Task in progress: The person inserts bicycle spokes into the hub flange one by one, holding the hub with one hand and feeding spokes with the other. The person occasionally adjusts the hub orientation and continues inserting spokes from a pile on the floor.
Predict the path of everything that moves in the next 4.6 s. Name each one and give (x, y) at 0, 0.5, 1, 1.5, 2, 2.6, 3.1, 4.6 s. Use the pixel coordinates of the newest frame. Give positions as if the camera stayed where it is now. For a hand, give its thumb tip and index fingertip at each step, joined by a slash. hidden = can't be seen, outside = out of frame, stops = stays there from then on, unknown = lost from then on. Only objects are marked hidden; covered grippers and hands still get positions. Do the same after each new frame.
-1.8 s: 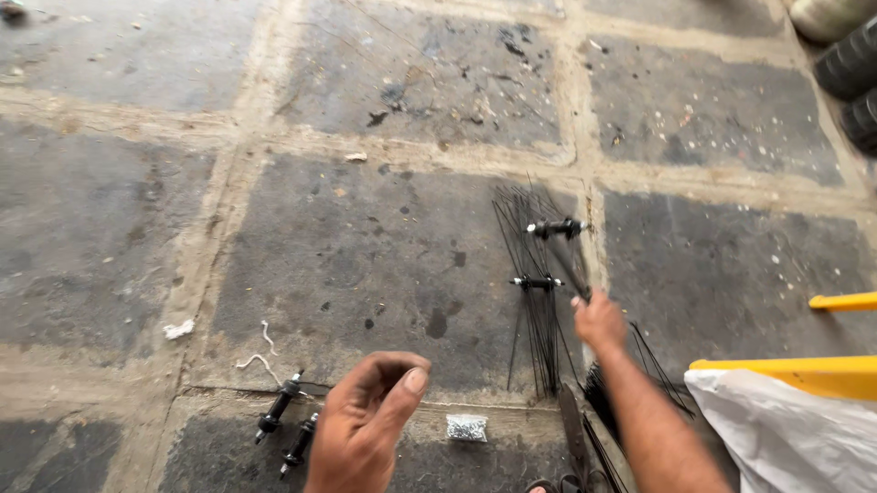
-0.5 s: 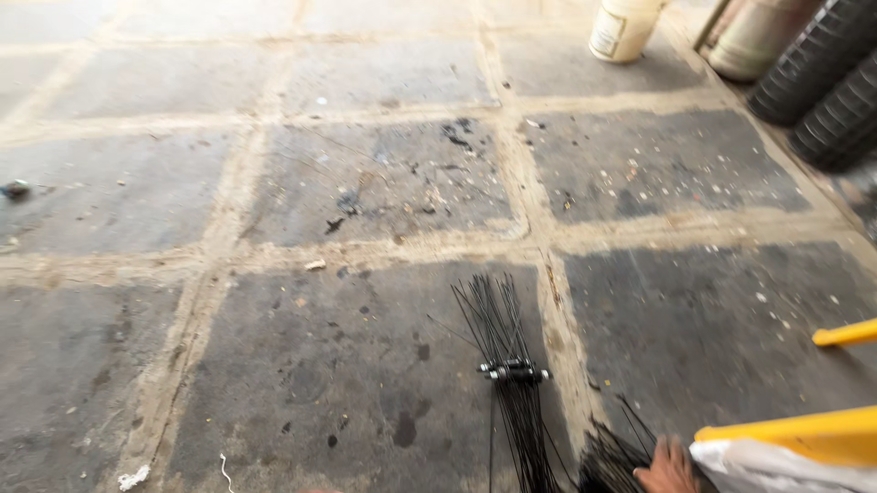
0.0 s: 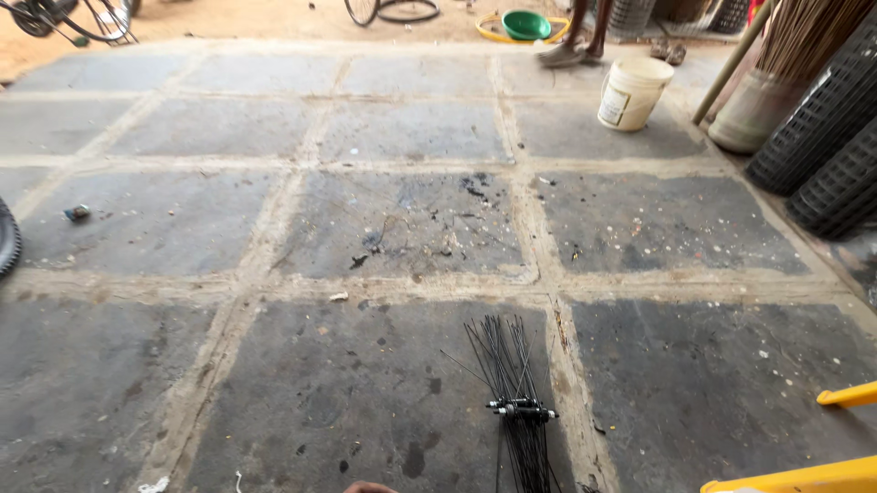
black bicycle hub: outside outside outside outside outside outside (320, 457) outside
bunch of black spokes: hidden hidden outside outside outside outside (684, 488) (559, 459)

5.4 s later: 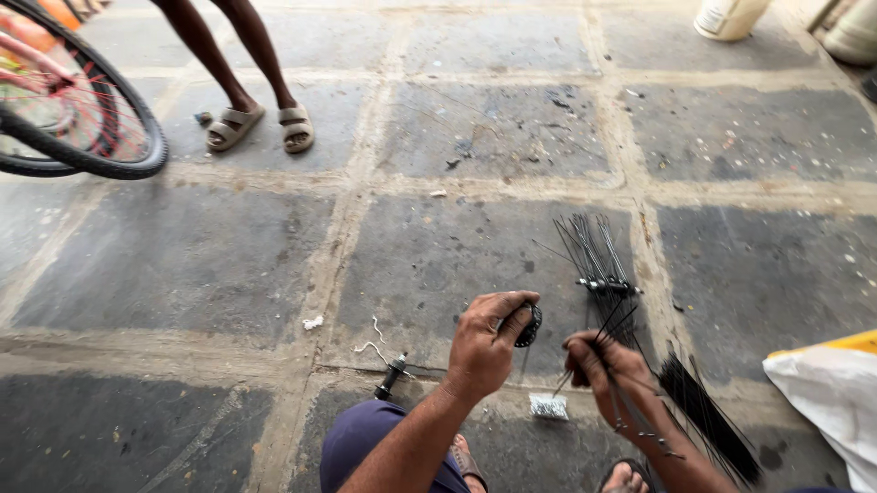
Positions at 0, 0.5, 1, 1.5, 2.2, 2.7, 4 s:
black bicycle hub: (522, 323) (523, 312) (524, 302) (525, 292) (510, 324) (518, 325) (522, 326)
bunch of black spokes: (606, 373) hidden hidden hidden (593, 393) (616, 390) (642, 322)
left hand: (526, 312)/(533, 300) (542, 295)/(544, 288) unknown
right hand: (574, 347)/(566, 349) (500, 288)/(497, 285) unknown

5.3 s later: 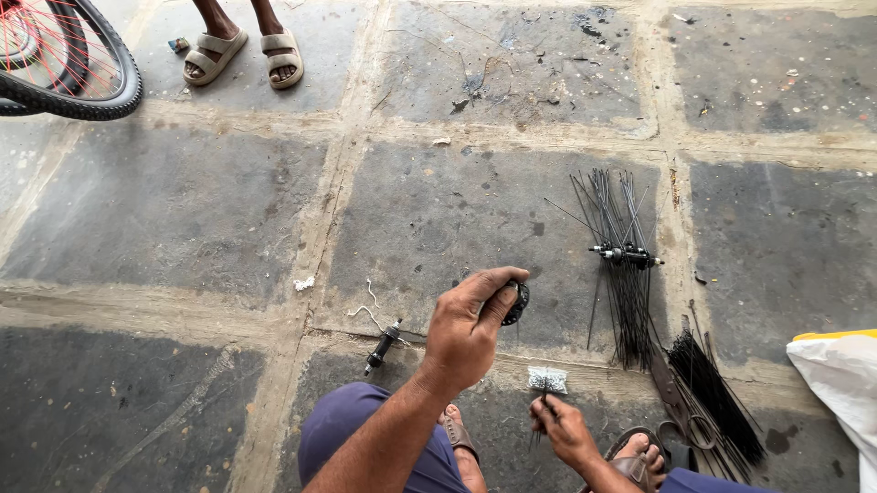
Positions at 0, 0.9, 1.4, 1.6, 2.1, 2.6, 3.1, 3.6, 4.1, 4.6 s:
black bicycle hub: (511, 301) (537, 308) (536, 301) (538, 300) (533, 303) (534, 305) (531, 304) (529, 306) stops
bunch of black spokes: (544, 408) (659, 288) (666, 285) (662, 284) (673, 286) (619, 303) (658, 292) (630, 292) (662, 268) (649, 269)
left hand: (511, 291)/(524, 277) (542, 293)/(555, 286) (537, 283)/(549, 274) (540, 284)/(550, 274) (534, 285)/(549, 278) (535, 289)/(549, 281) (528, 285)/(544, 275) stops
right hand: (535, 394)/(529, 408) (646, 283)/(621, 286) (665, 275)/(628, 283) (659, 273)/(625, 281) (673, 275)/(631, 278) (589, 288)/(578, 291) (625, 266)/(600, 262) (614, 281)/(595, 265) (623, 263)/(605, 258) (596, 269)/(582, 268)

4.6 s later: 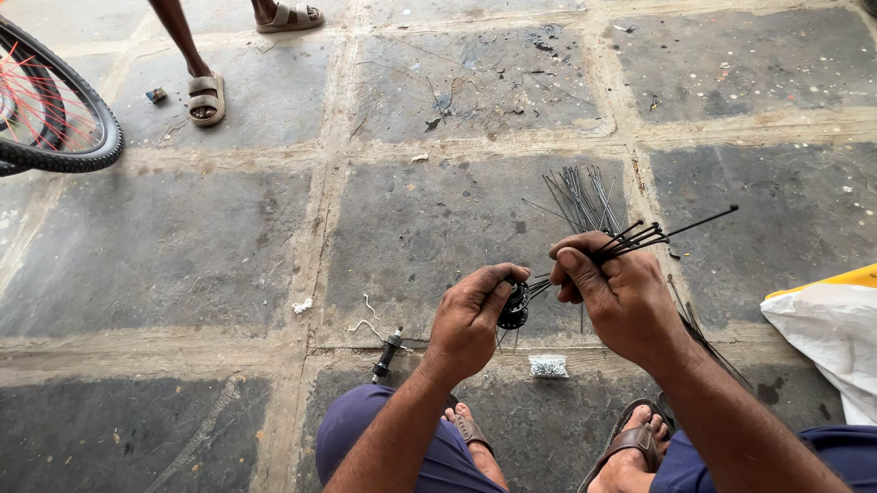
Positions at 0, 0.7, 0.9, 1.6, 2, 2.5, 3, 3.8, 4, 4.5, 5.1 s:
bunch of black spokes: (614, 249) (577, 289) (567, 292) (580, 261) (586, 260) (541, 256) (578, 265) (669, 295) (655, 288) (609, 279) (624, 273)
left hand: (507, 285)/(522, 275) (512, 288)/(528, 281) (513, 288)/(529, 281) (510, 287)/(529, 280) (512, 289)/(530, 278) (510, 282)/(526, 269) (520, 288)/(535, 280) (528, 291)/(521, 282) stops
right hand: (567, 255)/(556, 257) (544, 298)/(554, 293) (560, 295)/(548, 290) (556, 280)/(546, 268) (558, 280)/(548, 269) (538, 275)/(545, 282) (572, 274)/(561, 278) (662, 293)/(633, 295) (639, 285)/(614, 288) (585, 281)/(571, 288) (600, 270)/(582, 269)

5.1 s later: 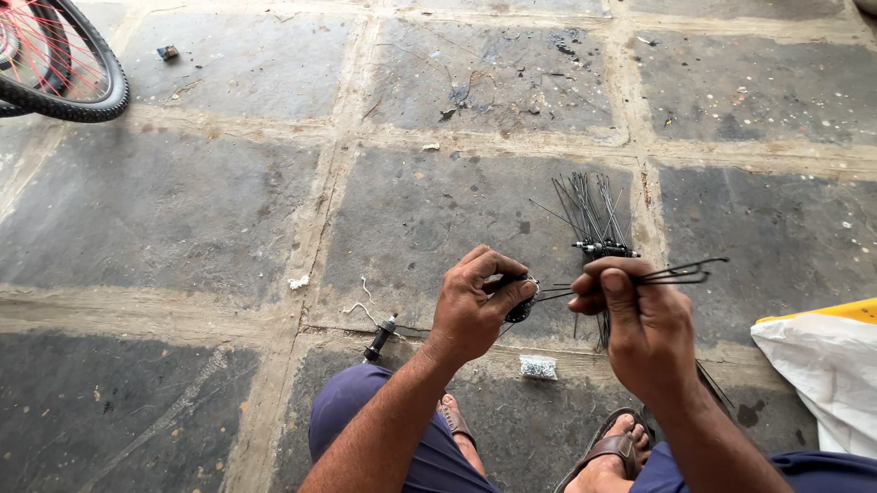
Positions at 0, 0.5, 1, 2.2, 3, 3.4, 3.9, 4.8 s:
black bicycle hub: (517, 299) (517, 300) (519, 294) (521, 298) (509, 314) (510, 336) (510, 337) (519, 304)
bunch of black spokes: (633, 281) (612, 281) (681, 254) (623, 222) hidden hidden hidden hidden
bunch of black spokes: hidden hidden hidden hidden hidden hidden (684, 407) (629, 339)
left hand: (534, 284)/(523, 282) (534, 284)/(525, 281) (532, 282)/(533, 271) (534, 285)/(538, 275) (496, 315)/(504, 292) (490, 351)/(496, 329) (493, 349)/(501, 327) (519, 298)/(527, 282)
right hand: (610, 276)/(591, 273) (584, 281)/(569, 281) (659, 247)/(633, 238) (605, 213)/(586, 224) (665, 342)/(684, 343) (653, 395)/(694, 390) (683, 430)/(693, 418) (609, 339)/(602, 340)

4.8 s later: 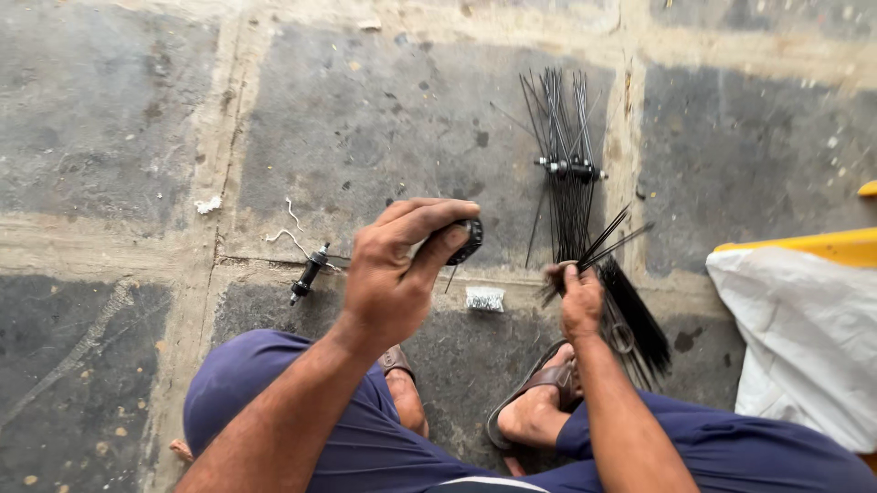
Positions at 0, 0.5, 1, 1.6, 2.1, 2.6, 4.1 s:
black bicycle hub: (462, 238) (472, 223) (476, 208) (485, 209) (491, 215) (491, 217) (488, 223)
bunch of black spokes: (589, 256) (671, 224) (678, 161) (678, 151) (657, 144) (650, 137) (621, 169)
left hand: (462, 231)/(473, 211) (477, 206)/(489, 193) (481, 191)/(489, 180) (493, 191)/(502, 182) (499, 194)/(507, 187) (497, 197)/(508, 188) (489, 199)/(505, 190)
right hand: (569, 257)/(561, 257) (652, 222)/(648, 211) (621, 188)/(614, 176) (629, 170)/(603, 169) (603, 159)/(580, 163) (601, 145)/(579, 157) (587, 165)/(558, 177)

